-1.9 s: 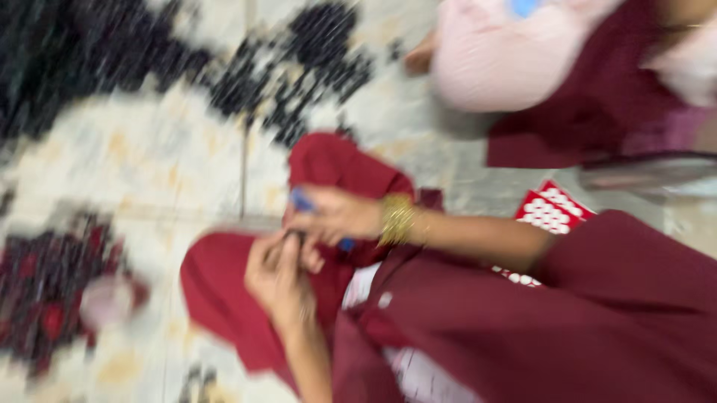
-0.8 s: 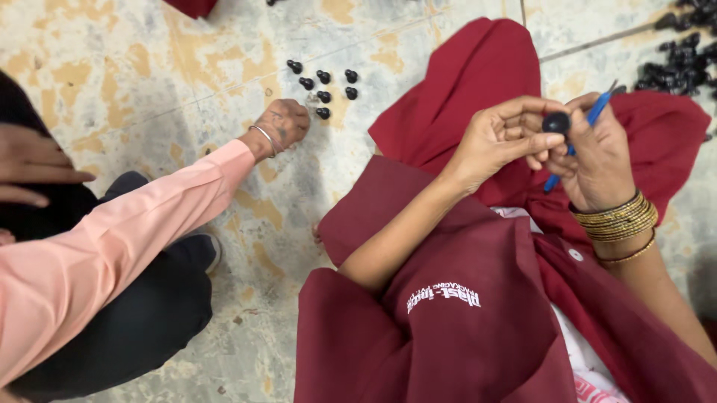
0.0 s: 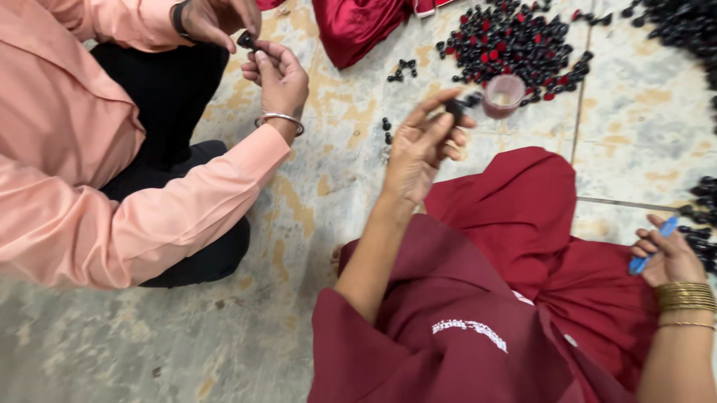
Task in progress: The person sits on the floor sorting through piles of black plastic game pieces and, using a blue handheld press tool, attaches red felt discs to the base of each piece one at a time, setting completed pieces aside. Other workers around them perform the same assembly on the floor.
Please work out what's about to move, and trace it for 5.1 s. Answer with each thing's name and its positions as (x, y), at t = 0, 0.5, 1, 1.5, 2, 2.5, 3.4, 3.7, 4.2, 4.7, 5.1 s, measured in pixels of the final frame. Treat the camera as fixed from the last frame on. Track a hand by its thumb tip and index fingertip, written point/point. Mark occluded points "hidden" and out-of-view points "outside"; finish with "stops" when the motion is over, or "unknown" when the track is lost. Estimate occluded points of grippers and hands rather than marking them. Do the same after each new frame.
blue handheld cutter tool: (655, 243) (654, 250) (657, 251) (660, 249) (664, 252) (663, 252) (661, 248) (664, 247) (669, 252) (653, 251) (673, 201)
black plastic pawn: (455, 109) (407, 85) (398, 63) (411, 65) (420, 83) hidden hidden hidden (397, 178) (391, 171) (391, 171)
left hand: (447, 116)/(454, 89) (397, 91)/(400, 82) (396, 68)/(395, 55) (412, 77)/(408, 58) (405, 82)/(418, 71) (500, 71)/(483, 69) (507, 79)/(513, 76) (424, 154)/(428, 137) (406, 172)/(400, 161) (405, 179)/(386, 163) (576, 218)/(579, 215)
right hand: (645, 217)/(645, 205) (647, 220)/(644, 206) (649, 220)/(645, 205) (653, 220)/(649, 208) (659, 226)/(655, 206) (660, 219)/(659, 200) (659, 218)/(661, 206) (660, 222)/(663, 211) (669, 227)/(671, 211) (644, 233)/(641, 219) (652, 199)/(653, 191)

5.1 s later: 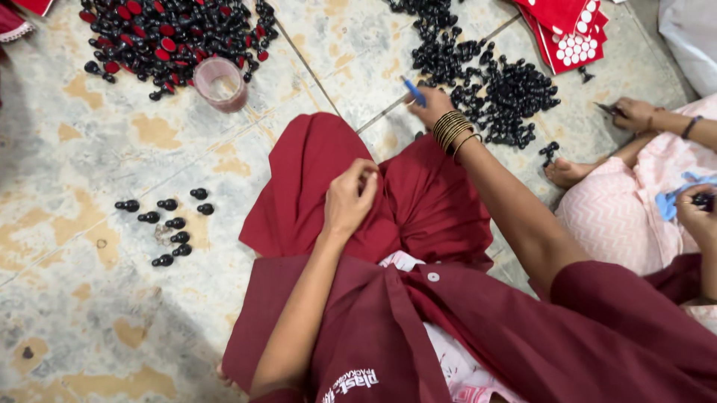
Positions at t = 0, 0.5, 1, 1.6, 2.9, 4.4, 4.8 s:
blue handheld cutter tool: (416, 93) (404, 72) (411, 150) (437, 177) (441, 220) (446, 210) (454, 200)
black plastic pawn: hidden hidden (385, 164) (398, 196) (428, 218) (430, 205) (428, 191)
left hand: (374, 172)/(374, 167) (372, 154)/(369, 150) (379, 173)/(374, 143) (393, 202)/(396, 200) (413, 218)/(422, 209) (417, 210)/(423, 198) (415, 199)/(426, 186)
right hand: (403, 101)/(400, 94) (404, 75)/(404, 68) (396, 159)/(386, 153) (437, 183)/(429, 184) (420, 240)/(450, 227) (424, 215)/(429, 204) (441, 187)/(436, 183)

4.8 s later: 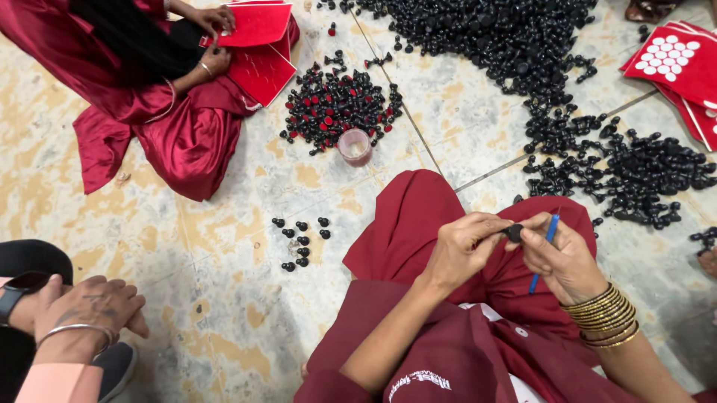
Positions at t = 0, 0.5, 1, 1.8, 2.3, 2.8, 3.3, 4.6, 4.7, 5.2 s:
blue handheld cutter tool: (544, 250) (553, 248) (541, 254) (542, 259) (545, 261) (535, 268) (559, 257) (548, 253) (548, 251) (544, 255)
black plastic pawn: (513, 233) (513, 245) (515, 254) (521, 258) (520, 263) (518, 259) (516, 261) (513, 246) (514, 242) (510, 236)
left hand: (496, 236)/(507, 224) (498, 249)/(508, 234) (500, 254)/(511, 244) (503, 254)/(513, 246) (504, 259)/(513, 250) (503, 256)/(512, 247) (502, 256)/(510, 251) (500, 241)/(510, 231) (498, 241)/(509, 229) (495, 236)/(503, 227)
right hand: (530, 235)/(525, 231) (528, 243)/(520, 236) (510, 274)/(544, 262) (510, 276)/(547, 268) (511, 280)/(556, 272) (510, 281)/(544, 271) (527, 259)/(523, 256) (517, 254)/(517, 240) (513, 254)/(515, 237) (523, 239)/(518, 230)

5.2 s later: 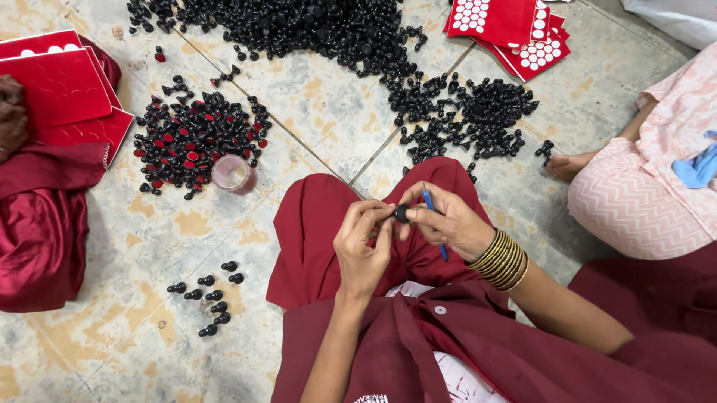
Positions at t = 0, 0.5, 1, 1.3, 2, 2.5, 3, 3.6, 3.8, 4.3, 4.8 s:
blue handheld cutter tool: (434, 218) (430, 218) (432, 216) (432, 209) (405, 192) (407, 207) (410, 214) (410, 207) (409, 204) (401, 169) (408, 177)
black plastic pawn: (401, 213) (398, 216) (401, 213) (394, 216) (349, 244) (381, 230) (385, 225) (393, 224) (383, 226) (294, 257) (230, 280)
left hand: (388, 218)/(391, 207) (387, 218)/(387, 211) (388, 218)/(393, 205) (391, 219)/(395, 202) (364, 225)/(365, 210) (377, 230)/(381, 214) (380, 230)/(386, 215) (376, 231)/(378, 219) (375, 232)/(378, 221) (245, 303)/(240, 303) (231, 313)/(203, 316)
right hand: (411, 211)/(406, 204) (408, 214)/(404, 208) (410, 209)/(405, 207) (415, 206)/(409, 200) (392, 213)/(387, 193) (393, 246)/(416, 211) (396, 240)/(416, 209) (388, 225)/(383, 222) (390, 213)/(389, 219) (377, 167)/(379, 167) (387, 171)/(379, 164)

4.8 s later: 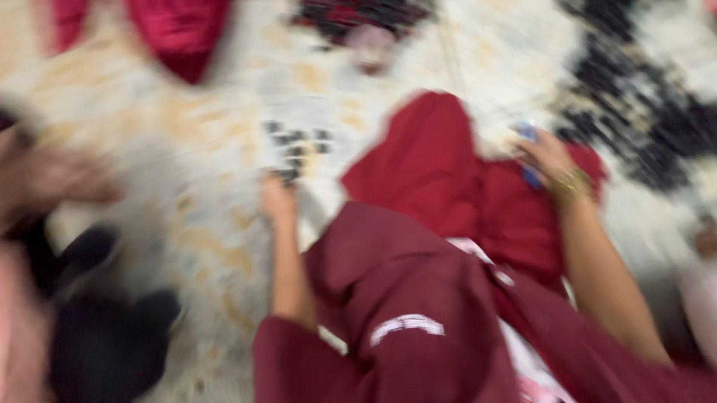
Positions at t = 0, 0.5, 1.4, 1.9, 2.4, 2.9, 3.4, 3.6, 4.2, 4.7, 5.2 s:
blue handheld cutter tool: (529, 154) (551, 85) (526, 155) (527, 161) (505, 143) (521, 122) (514, 127) (513, 126) (515, 127) (538, 124) (559, 167)
black plastic pawn: (321, 147) (271, 136) (271, 136) (271, 136) (271, 136) (271, 136) hidden hidden hidden hidden hidden
black plastic pawn: hidden hidden (501, 155) (502, 165) (431, 155) (314, 161) (315, 167) stops
black plastic pawn: hidden hidden hidden hidden hidden hidden hidden hidden hidden (525, 124) (518, 168)
left hand: (294, 176)/(272, 163) (446, 167)/(435, 169) (490, 157)/(501, 150) (492, 168)/(498, 161) (415, 165)/(422, 153) (319, 158)/(307, 146) (316, 165)/(296, 153) (367, 135)/(368, 135) unknown
right hand: (511, 135)/(508, 123) (549, 90)/(551, 66) (511, 157)/(505, 150) (509, 167)/(505, 159) (498, 147)/(499, 141) (529, 127)/(529, 122) (524, 131)/(523, 130) (516, 140)/(522, 130) (511, 141)/(527, 128) (521, 124)/(540, 116) (528, 170)/(525, 164)

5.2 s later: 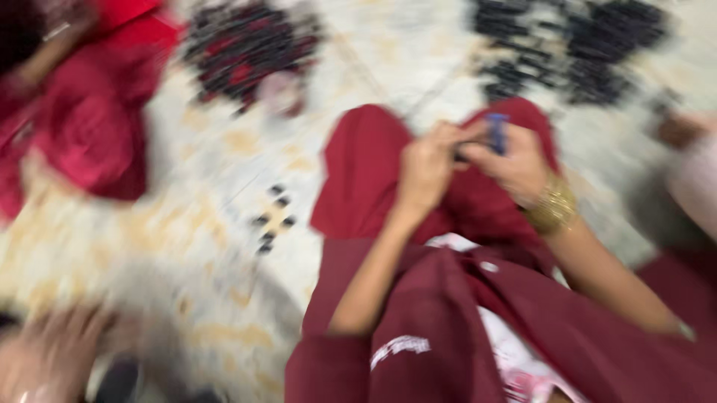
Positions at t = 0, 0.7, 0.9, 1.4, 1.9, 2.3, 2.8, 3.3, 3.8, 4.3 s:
blue handheld cutter tool: (496, 134) (459, 145) (453, 158) (449, 155) (448, 153) (443, 157) (451, 173) (448, 184) (478, 79) (462, 61)
black plastic pawn: (460, 150) (426, 161) (421, 173) (422, 175) (420, 175) (410, 172) (427, 174) (428, 173) (297, 207) hidden
left hand: (453, 134)/(466, 137) (409, 139)/(421, 160) (404, 147)/(430, 162) (408, 150)/(425, 177) (404, 147)/(421, 177) (392, 151)/(404, 178) (416, 151)/(418, 166) (420, 150)/(422, 160) (300, 208)/(295, 217) (290, 221)/(281, 219)
right hand: (470, 150)/(465, 144) (438, 150)/(428, 150) (429, 174)/(422, 166) (431, 169)/(423, 164) (430, 169)/(421, 164) (452, 168)/(439, 166) (427, 197)/(462, 180) (427, 192)/(451, 191) (472, 93)/(478, 75) (470, 66)/(466, 47)

